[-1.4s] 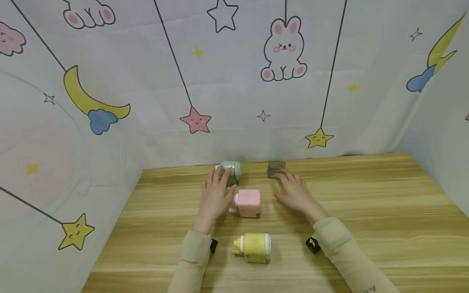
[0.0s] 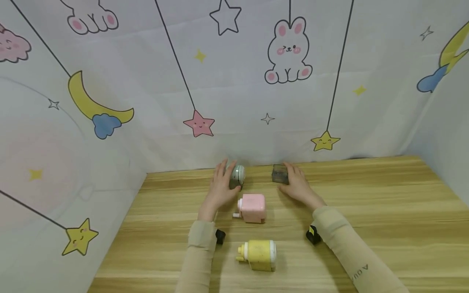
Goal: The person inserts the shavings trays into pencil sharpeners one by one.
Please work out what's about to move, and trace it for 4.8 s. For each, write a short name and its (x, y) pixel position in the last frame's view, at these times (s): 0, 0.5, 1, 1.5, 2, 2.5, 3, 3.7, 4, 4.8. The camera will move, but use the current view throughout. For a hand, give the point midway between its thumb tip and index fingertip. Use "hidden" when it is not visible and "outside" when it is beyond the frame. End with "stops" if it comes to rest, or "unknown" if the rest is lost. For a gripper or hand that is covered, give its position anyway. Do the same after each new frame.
translucent gray shavings tray: (280, 173) (280, 173) (281, 174) (281, 174) (278, 175) (270, 180) (264, 183) (258, 184) stops
right hand: (277, 173) (278, 171) (279, 170) (281, 170) (277, 173) (269, 178) (263, 180) (257, 181) (255, 182) (254, 179)

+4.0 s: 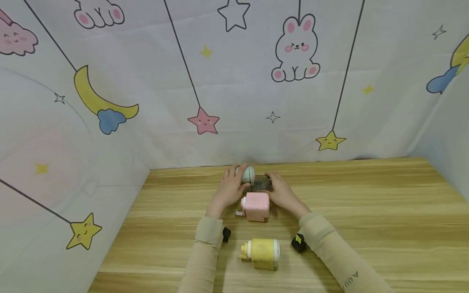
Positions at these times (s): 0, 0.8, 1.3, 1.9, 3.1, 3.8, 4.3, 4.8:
right hand: (259, 181) (258, 178) (254, 178) (253, 178) (247, 178) stops

